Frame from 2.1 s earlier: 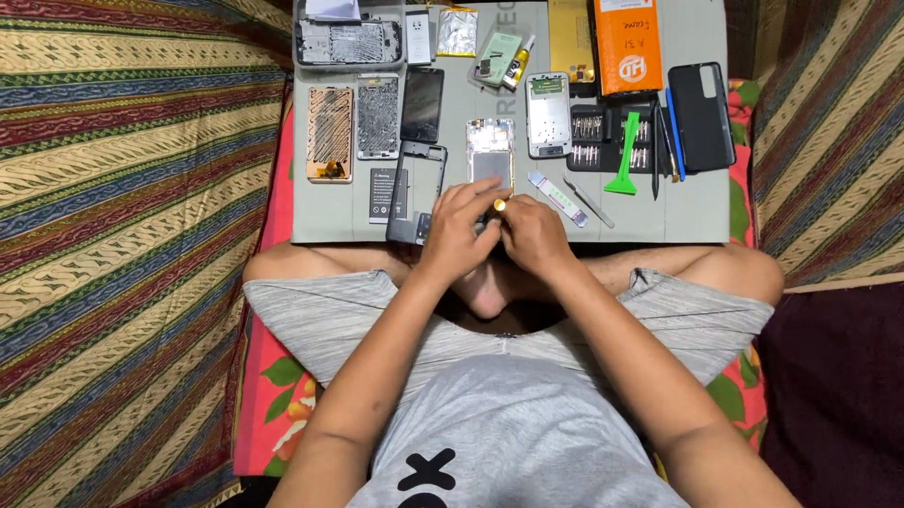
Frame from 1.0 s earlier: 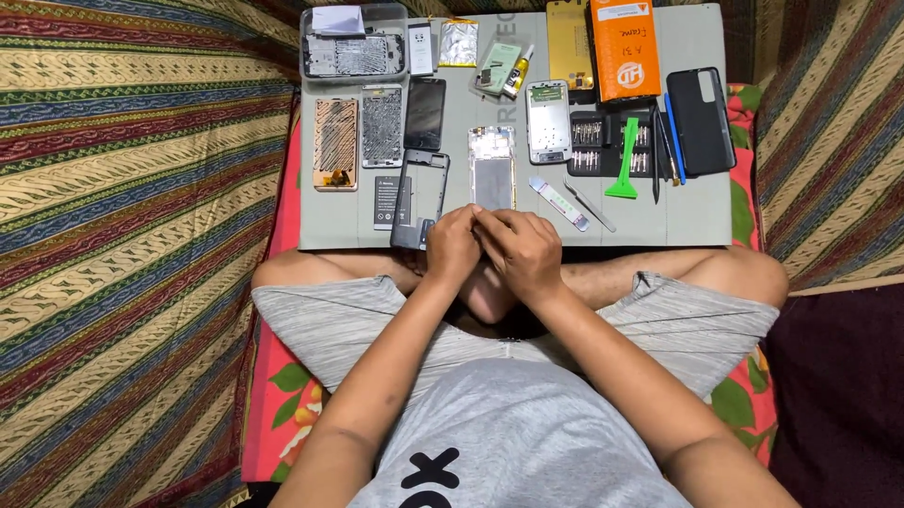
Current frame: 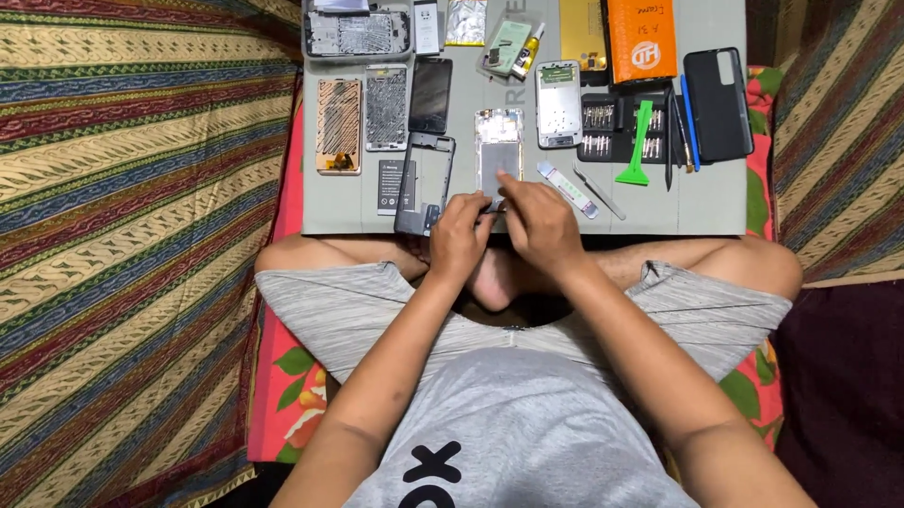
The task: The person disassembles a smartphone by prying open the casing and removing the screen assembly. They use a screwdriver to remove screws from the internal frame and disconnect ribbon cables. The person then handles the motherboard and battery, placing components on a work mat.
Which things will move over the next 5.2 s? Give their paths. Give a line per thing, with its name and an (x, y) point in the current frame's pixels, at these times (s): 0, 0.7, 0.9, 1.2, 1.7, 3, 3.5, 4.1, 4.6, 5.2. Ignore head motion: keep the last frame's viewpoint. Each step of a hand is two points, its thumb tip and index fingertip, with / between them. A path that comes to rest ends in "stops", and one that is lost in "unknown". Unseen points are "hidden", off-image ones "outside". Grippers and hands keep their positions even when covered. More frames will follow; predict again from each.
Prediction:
right hand: (509, 195)/(497, 180) (500, 197)/(508, 189) (495, 210)/(497, 194) (517, 194)/(524, 193) (509, 199)/(507, 195) (494, 211)/(477, 180) (505, 203)/(491, 177) (506, 203)/(494, 179) (503, 202)/(491, 181) (496, 202)/(489, 176)

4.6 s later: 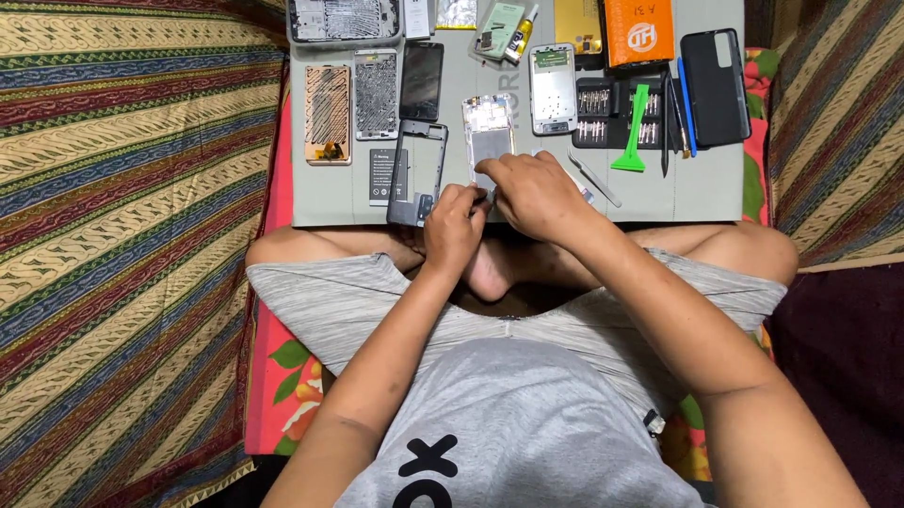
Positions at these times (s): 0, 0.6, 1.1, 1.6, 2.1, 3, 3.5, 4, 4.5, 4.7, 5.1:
right hand: (500, 190)/(488, 169) (493, 191)/(486, 164) (499, 189)/(488, 164) (498, 191)/(486, 163) (499, 191)/(486, 164) (616, 110)/(618, 112) (592, 142)/(598, 115) (593, 108)/(586, 103) (591, 110)/(571, 101) (581, 105)/(577, 92) (583, 100)/(582, 99)

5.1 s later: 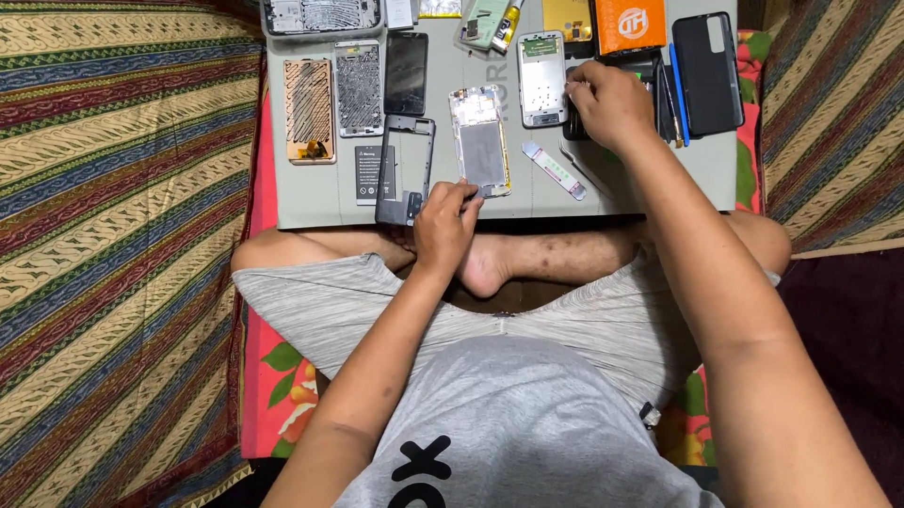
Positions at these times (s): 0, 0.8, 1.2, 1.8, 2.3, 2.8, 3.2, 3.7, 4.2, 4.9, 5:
gold precision screwdriver: hidden (597, 77) (618, 95) (627, 138) (600, 147) (548, 106) (543, 111) (536, 194) (507, 192) (481, 183) (482, 178)
left hand: (476, 202)/(471, 188) (472, 206)/(462, 173) (472, 208)/(462, 172) (470, 207)/(460, 172) (469, 205)/(460, 172) (468, 204)/(459, 173) (470, 204)/(459, 168) (473, 206)/(465, 172) stops
right hand: (577, 86)/(575, 85) (607, 95)/(593, 53) (614, 110)/(608, 82) (657, 114)/(610, 100) (581, 160)/(579, 118) (520, 115)/(560, 68) (515, 118)/(554, 75) (507, 198)/(513, 185) (484, 198)/(490, 191) (482, 199)/(483, 191) (487, 197)/(482, 186)

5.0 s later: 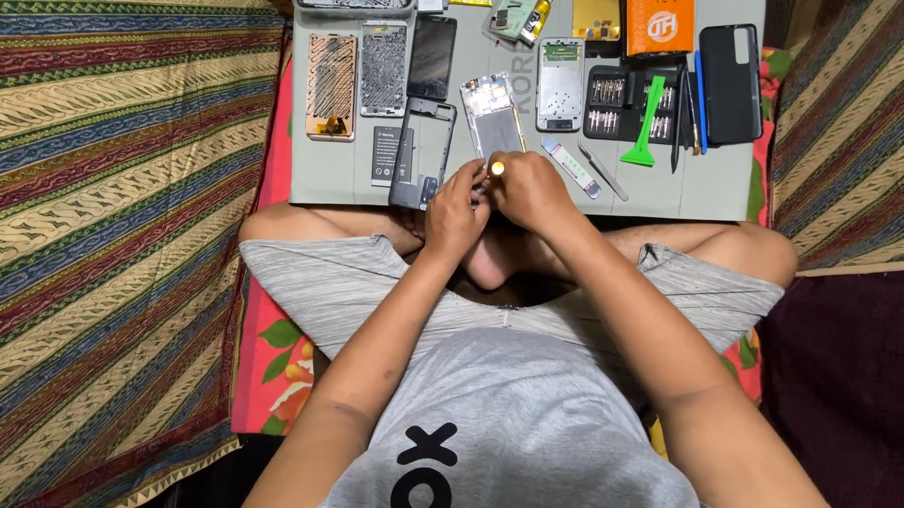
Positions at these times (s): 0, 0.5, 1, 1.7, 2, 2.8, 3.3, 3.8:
right hand: (501, 189)/(497, 178) (505, 184)/(502, 172) (499, 169)/(509, 170) (502, 164)/(503, 169) (501, 164)/(499, 166) (501, 166)/(500, 168) (505, 156)/(502, 160) (504, 159)/(505, 160)

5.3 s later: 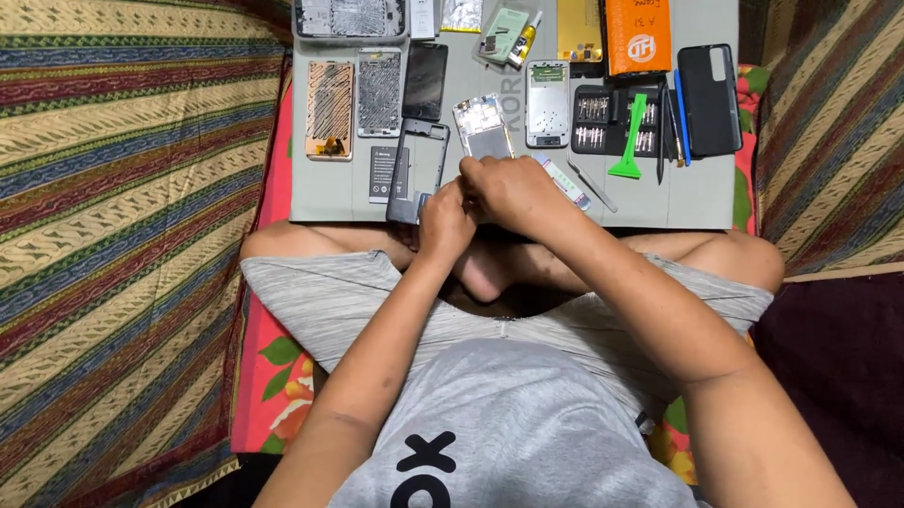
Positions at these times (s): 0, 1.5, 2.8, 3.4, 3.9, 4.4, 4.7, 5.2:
gold precision screwdriver: hidden (515, 179) (607, 168) (601, 174) (599, 183) stops
left hand: (467, 204)/(473, 192) (488, 204)/(482, 186) (549, 110)/(551, 101) (496, 210)/(494, 184) (495, 211)/(495, 181) (482, 210)/(479, 166) stops
right hand: (483, 190)/(478, 178) (524, 178)/(520, 155) (615, 179)/(612, 172) (605, 175)/(609, 175) (552, 197)/(554, 192) (508, 190)/(511, 193) (507, 188)/(509, 190) (515, 188)/(511, 185)

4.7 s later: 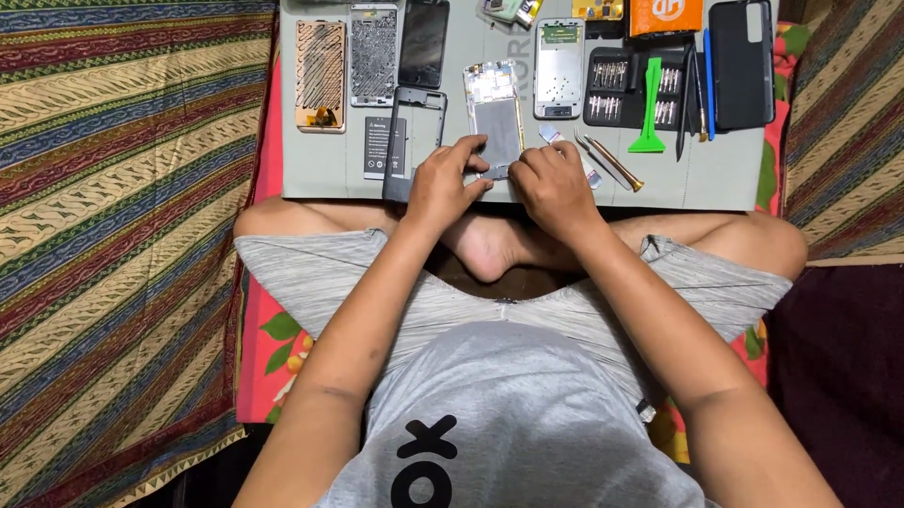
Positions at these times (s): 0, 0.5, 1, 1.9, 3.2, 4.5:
flat metal pry blade with label: (569, 154) (569, 154) (583, 164) (587, 158) stops
small phone circuit board: hidden hidden (518, 170) (519, 169) (539, 163) (541, 159)
left hand: (484, 189)/(482, 145) (483, 189)/(483, 146) (485, 190)/(486, 153) (487, 188)/(486, 158) (484, 187)/(483, 158) (520, 174)/(517, 174)
right hand: (512, 167)/(514, 168) (520, 167)/(516, 163) (535, 152)/(530, 161) (525, 163)/(528, 169) (553, 151)/(550, 156) (555, 152)/(552, 155)

